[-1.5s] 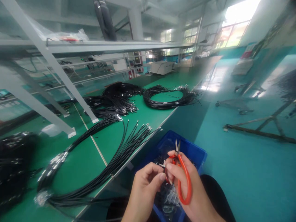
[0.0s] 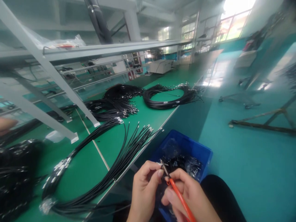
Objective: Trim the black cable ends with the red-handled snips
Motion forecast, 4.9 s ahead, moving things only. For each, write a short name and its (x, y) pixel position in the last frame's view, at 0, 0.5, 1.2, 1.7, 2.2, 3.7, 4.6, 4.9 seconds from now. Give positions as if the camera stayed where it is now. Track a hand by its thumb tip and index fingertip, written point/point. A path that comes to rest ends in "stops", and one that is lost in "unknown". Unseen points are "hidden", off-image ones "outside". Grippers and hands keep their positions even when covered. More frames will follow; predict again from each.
red-handled snips: (176, 188) (180, 187) (178, 187) (186, 176) (183, 178) (181, 188) (195, 189) (197, 176)
black cable with metal tip: (161, 167) (161, 166) (163, 167) (168, 170) (168, 173) (159, 172) (167, 173) hidden
left hand: (163, 171)/(163, 172) (162, 168)/(163, 169) (163, 169)/(165, 172) (168, 173)/(170, 177) (169, 175)/(170, 182) (159, 174)/(160, 180) (166, 180)/(168, 184) (133, 168)/(135, 166)
right hand: (162, 189)/(166, 186) (168, 186)/(172, 188) (165, 189)/(171, 188) (173, 171)/(180, 160) (171, 169)/(178, 161) (173, 197)/(171, 189) (196, 192)/(188, 177) (194, 175)/(189, 171)

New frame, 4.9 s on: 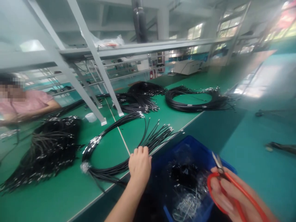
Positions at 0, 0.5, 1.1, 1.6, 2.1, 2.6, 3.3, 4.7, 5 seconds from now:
red-handled snips: (227, 184) (222, 179) (225, 181) (217, 179) (208, 179) (207, 176) (208, 172) (205, 179) (198, 178)
black cable with metal tip: hidden (153, 138) (201, 175) (197, 175) (191, 171) (184, 165) (190, 171) stops
left hand: (152, 158)/(154, 157) (153, 143)/(155, 141) (200, 177)/(201, 184) (198, 177)/(198, 184) (191, 168)/(194, 174) (182, 166)/(186, 164) (191, 175)/(188, 182) (190, 175)/(185, 181) (191, 175)/(186, 181)
right hand: (224, 181)/(216, 176) (210, 174)/(207, 167) (210, 169)/(215, 162) (203, 169)/(206, 166) (195, 168)/(197, 166) (196, 165)/(198, 163) (195, 160)/(198, 157) (195, 169)/(201, 162) (195, 173)/(197, 165)

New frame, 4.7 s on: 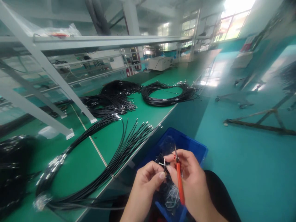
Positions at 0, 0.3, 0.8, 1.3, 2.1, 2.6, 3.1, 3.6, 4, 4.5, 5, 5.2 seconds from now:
red-handled snips: (179, 173) (173, 174) (184, 179) (172, 182) (176, 183) (176, 181) (180, 168) (179, 173) stops
black cable with metal tip: (165, 169) (165, 170) (159, 164) (160, 164) (161, 163) (163, 163) (167, 168) (163, 164) (163, 167) (165, 170) stops
left hand: (165, 172)/(162, 180) (166, 173)/(163, 180) (160, 167)/(159, 173) (162, 167)/(161, 170) (161, 165)/(164, 167) (161, 165)/(165, 168) (167, 171)/(170, 175) (165, 167)/(166, 172) (165, 171)/(165, 177) (166, 174)/(166, 180) (166, 171)/(163, 179) (166, 171)/(165, 179)
right hand: (169, 166)/(174, 156) (170, 169)/(170, 161) (172, 174)/(176, 164) (158, 185)/(162, 180) (164, 188)/(167, 184) (164, 189)/(168, 185) (168, 158)/(175, 151) (165, 166)/(173, 158) (166, 162)/(173, 155) (164, 168)/(172, 156) (166, 167)/(172, 156) (166, 167)/(173, 157)

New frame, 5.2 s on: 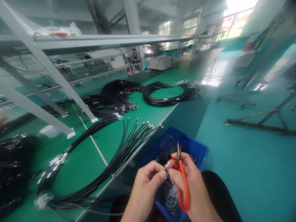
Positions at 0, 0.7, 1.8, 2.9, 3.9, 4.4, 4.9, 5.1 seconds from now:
red-handled snips: (182, 173) (175, 179) (180, 185) (182, 186) (199, 178) (198, 182) (195, 170) (194, 166)
black cable with metal tip: (166, 170) (165, 168) (156, 168) (157, 169) (162, 168) (172, 189) hidden hidden
black cable with metal tip: hidden hidden hidden hidden hidden hidden (126, 155) (150, 148)
left hand: (167, 171)/(166, 179) (165, 171)/(166, 179) (156, 169)/(158, 176) (157, 170)/(158, 176) (162, 171)/(162, 175) (169, 184)/(170, 183) (126, 160)/(127, 160) (149, 154)/(150, 150)
right hand: (167, 168)/(174, 157) (169, 171)/(173, 162) (180, 183)/(175, 191) (174, 187)/(168, 189) (197, 174)/(184, 169) (201, 184)/(189, 168) unknown

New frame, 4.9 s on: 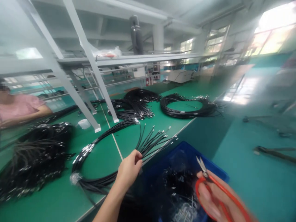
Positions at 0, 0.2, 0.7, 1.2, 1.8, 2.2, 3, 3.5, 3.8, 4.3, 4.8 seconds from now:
red-handled snips: (212, 187) (211, 182) (216, 182) (212, 181) (200, 184) (198, 183) (197, 177) (192, 186) (190, 191) stops
black cable with metal tip: (142, 155) (167, 154) (190, 181) (190, 183) (185, 176) (182, 176) (183, 178) (182, 178) (175, 170) stops
left hand: (142, 160)/(143, 160) (166, 159)/(166, 155) (190, 185)/(191, 187) (189, 188)/(191, 192) (186, 176)/(186, 182) (182, 176)/(180, 179) (185, 183)/(182, 190) (185, 182)/(180, 189) (176, 174)/(175, 177) (178, 174)/(178, 178) (178, 173)/(179, 177)

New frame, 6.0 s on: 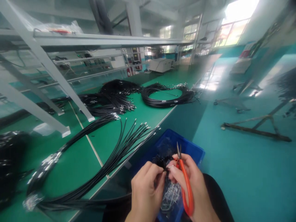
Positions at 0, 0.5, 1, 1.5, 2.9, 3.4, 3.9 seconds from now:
red-handled snips: (183, 175) (186, 184) (179, 186) (177, 184) (181, 181) (187, 172) (201, 169)
black cable with metal tip: (166, 170) (159, 165) (159, 167) (157, 167) (154, 165) (166, 183) hidden
left hand: (162, 172)/(165, 178) (157, 169)/(155, 175) (159, 170)/(155, 175) (158, 169)/(155, 173) (155, 167)/(152, 173) (158, 179)/(161, 180) (127, 159)/(129, 157)
right hand: (169, 165)/(175, 157) (173, 187)/(170, 173) (172, 194)/(166, 186) (170, 183)/(163, 182) (167, 187)/(165, 173) (175, 171)/(176, 161) (188, 161)/(189, 153)

